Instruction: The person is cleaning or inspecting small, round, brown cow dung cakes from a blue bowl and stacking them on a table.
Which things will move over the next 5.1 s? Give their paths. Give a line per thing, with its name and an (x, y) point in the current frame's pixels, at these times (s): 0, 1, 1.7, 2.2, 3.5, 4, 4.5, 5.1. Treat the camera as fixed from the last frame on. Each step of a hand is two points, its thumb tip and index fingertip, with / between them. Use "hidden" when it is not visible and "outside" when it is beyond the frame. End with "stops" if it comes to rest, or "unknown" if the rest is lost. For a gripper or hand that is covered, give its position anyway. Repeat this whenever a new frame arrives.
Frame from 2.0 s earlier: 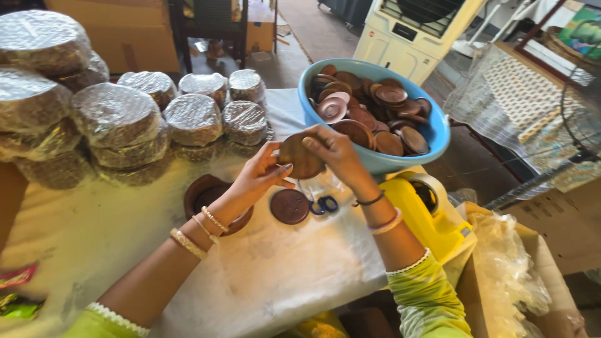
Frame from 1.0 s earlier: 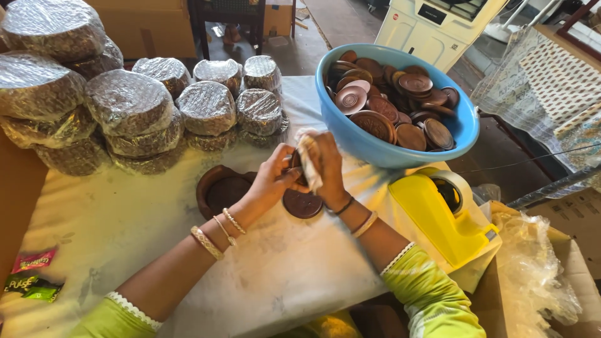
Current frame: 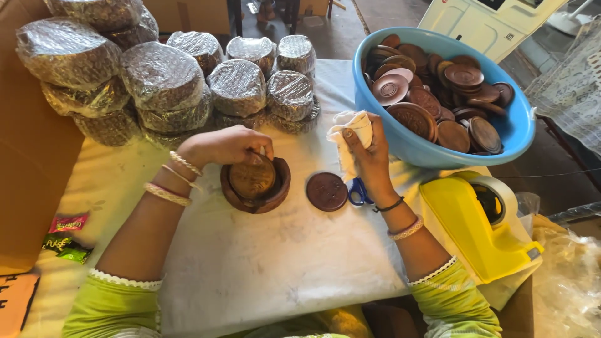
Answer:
brown carved disc: (253, 176) (264, 180) (321, 174) (334, 147) (479, 140) (479, 140) (479, 140) hidden
dark reddish-brown disc: (326, 192) (326, 192) (322, 151) (337, 135) hidden hidden hidden hidden
yellowish-brown disc: hidden hidden hidden hidden hidden (501, 106) (471, 89) (320, 153)
white wiping cloth: (349, 137) (358, 143) (360, 154) stops
left hand: (259, 166)/(271, 155) (248, 198)/(268, 160) (312, 171)/(306, 156) (315, 160)/(314, 138) (321, 187)/(324, 178) (319, 185)/(321, 179) (323, 171)/(326, 164) (313, 147)/(320, 133)
right hand: (347, 131)/(353, 119) (323, 174)/(329, 148) (328, 149)/(318, 153) (339, 147)/(340, 126) (487, 118)/(478, 117) (513, 99)/(511, 91) (491, 77)/(495, 70) (456, 84)/(451, 81)

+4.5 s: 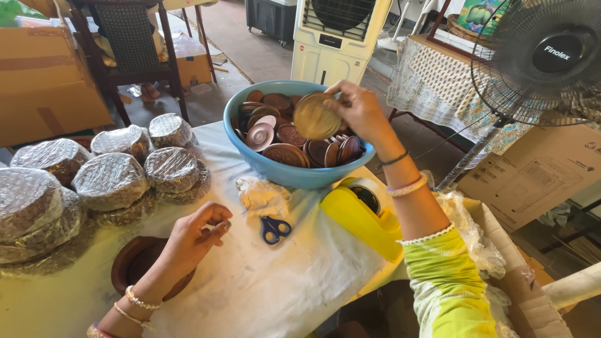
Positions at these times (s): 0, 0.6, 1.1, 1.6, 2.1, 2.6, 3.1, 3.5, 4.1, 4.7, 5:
yellowish-brown disc: (317, 116) (213, 215) (180, 206) (119, 193) (91, 185) (90, 185) (91, 187) (108, 192) (116, 193) (131, 196) (136, 200)
reddish-brown carved disc: hidden hidden (340, 117) (235, 137) (131, 275) (135, 281) (144, 276) (152, 275) (174, 214) (298, 135) (298, 136)
left hand: (227, 228)/(228, 220) (204, 212)/(206, 197) (169, 197)/(171, 183) (102, 180)/(95, 168) (68, 172)/(60, 162) (68, 172)/(59, 162) (73, 175)/(64, 165) (90, 178)/(82, 168) (98, 181)/(93, 171) (116, 184)/(115, 174) (122, 188)/(122, 177)
right hand: (325, 105)/(326, 98) (310, 114)/(307, 113) (345, 118)/(344, 109) (261, 137)/(260, 125) (170, 272)/(165, 271) (183, 259)/(162, 271) (161, 295)/(152, 248) (166, 300)/(156, 252) (175, 209)/(173, 190) (299, 116)/(296, 109) (327, 96)/(324, 98)

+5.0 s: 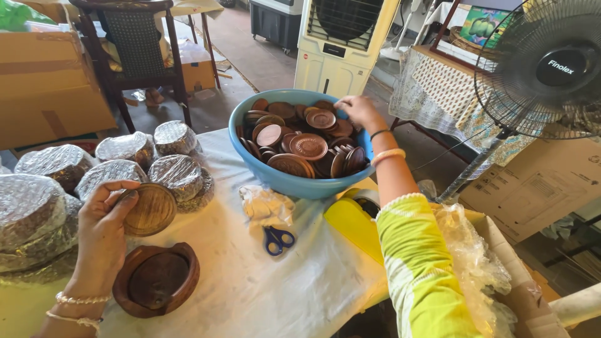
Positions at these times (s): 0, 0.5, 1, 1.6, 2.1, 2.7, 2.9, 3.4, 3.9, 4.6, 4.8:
yellowish-brown disc: (146, 209) (145, 214) (144, 216) (146, 214) (146, 214) (148, 215) (144, 213) (143, 205) (113, 195) (117, 193) (123, 197)
dark brown disc: hidden hidden (327, 124) (330, 109) stops
small reddish-brown disc: hidden hidden hidden hidden hidden (350, 141) (355, 134) (338, 107) (215, 183) (170, 275) (172, 275)
left hand: (133, 197)/(134, 186) (130, 203)/(132, 190) (129, 203)/(131, 191) (132, 201)/(132, 190) (132, 201)/(133, 189) (134, 202)/(136, 190) (131, 201)/(133, 189) (128, 193)/(127, 181) (99, 183)/(94, 173) (100, 179)/(96, 170) (109, 182)/(104, 172)
right hand: (337, 106)/(334, 107) (348, 122)/(343, 117) (332, 133)/(335, 120) (336, 114)/(340, 103) (348, 114)/(350, 113) (340, 133)/(342, 135) (347, 124)/(351, 123) (344, 91)/(341, 89) (216, 158)/(207, 156) (160, 258)/(149, 245) (167, 266)/(156, 247)

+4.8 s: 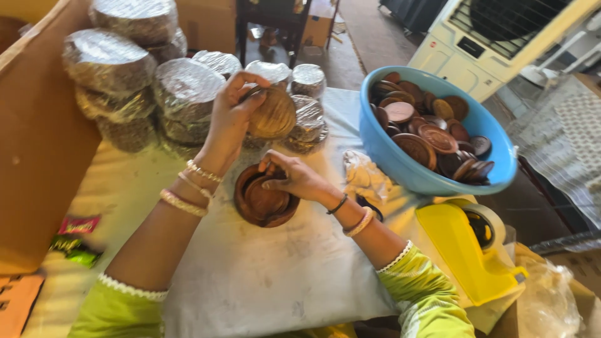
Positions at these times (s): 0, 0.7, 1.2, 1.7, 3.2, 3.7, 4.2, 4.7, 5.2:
yellowish-brown disc: (269, 113) (313, 153) (345, 132) (413, 107) hidden hidden hidden hidden hidden
small reddish-brown disc: (267, 196) (310, 142) (342, 127) (412, 106) hidden hidden hidden hidden hidden
brown disc with floral carving: hidden hidden hidden (491, 137) (466, 134) (491, 122) (512, 104) (330, 150) (281, 178)
left hand: (264, 95)/(266, 85) (307, 133)/(309, 118) (338, 123)/(346, 102) (414, 101)/(430, 94) (454, 137)/(457, 120) (478, 113)/(473, 107) (481, 90)/(484, 84) (305, 138)/(308, 128) (273, 169)/(278, 162)
right hand: (266, 187)/(264, 167) (321, 119)/(325, 114) (318, 155)/(308, 162) (300, 179)/(300, 168) (300, 186)/(297, 171) (283, 181)/(283, 170) (291, 176)/(294, 171) (307, 173)/(304, 161) (310, 170)/(310, 161)

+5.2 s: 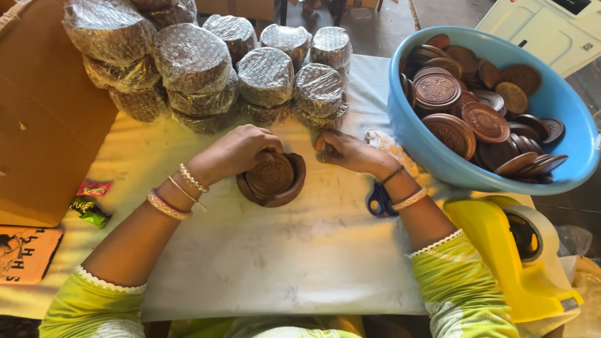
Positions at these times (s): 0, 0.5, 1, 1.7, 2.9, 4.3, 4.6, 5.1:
brown disc with floral carving: (269, 174) (276, 178) (275, 177) (296, 157) (293, 174) (326, 203) stops
glossy brown embossed disc: (437, 89) (437, 89) (437, 89) (437, 89) (437, 89) (437, 89) (441, 85) (463, 97)
white wiping cloth: (387, 146) (387, 146) (387, 146) (337, 155) (320, 145) (332, 120) (335, 126) (340, 135)
left hand: (273, 159)/(279, 151) (259, 204)/(285, 161) (257, 203)/(290, 157) (308, 195)/(315, 125) (309, 193)/(310, 147) (436, 162)/(463, 144) (462, 120)/(469, 108) (468, 80)/(477, 66)
right hand: (318, 160)/(321, 150) (320, 160)/(323, 151) (332, 169)/(328, 149) (333, 138)/(336, 124) (314, 150)/(319, 129) (346, 132)/(342, 114) (340, 125)/(342, 112) (341, 125)/(339, 119)

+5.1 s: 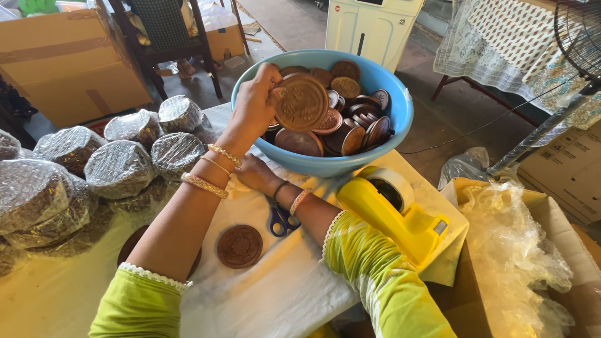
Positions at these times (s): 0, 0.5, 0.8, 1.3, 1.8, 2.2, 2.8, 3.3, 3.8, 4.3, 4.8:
glossy brown embossed disc: (300, 102) (276, 102) (271, 112) stops
brown wood-grain disc: (353, 140) (353, 140) (353, 140) (384, 115) (281, 139) (153, 244) (160, 260) (170, 257) (157, 219) (192, 205) (299, 147)
white wiping cloth: (231, 178) (231, 185) (220, 172) (216, 176) (232, 188) (221, 182) (223, 182) (222, 183) (190, 187) (207, 173) (196, 182)
left hand: (282, 93)/(279, 80) (295, 132)/(296, 123) (347, 117)/(344, 111) (379, 98)/(377, 92) (269, 127)/(269, 116) (152, 222)/(159, 213) (155, 273)/(159, 241) (155, 291)/(165, 242) (154, 225)/(148, 209) (190, 214)/(191, 195) (279, 154)/(302, 130)
right hand: (228, 169)/(226, 164) (226, 167)/(226, 163) (232, 168)/(230, 158) (246, 170)/(242, 155) (224, 177)/(217, 167) (210, 168)/(212, 167) (212, 166)/(220, 168) (212, 169)/(219, 170) (197, 174)/(194, 171) (209, 158)/(198, 159) (211, 176)/(209, 157)

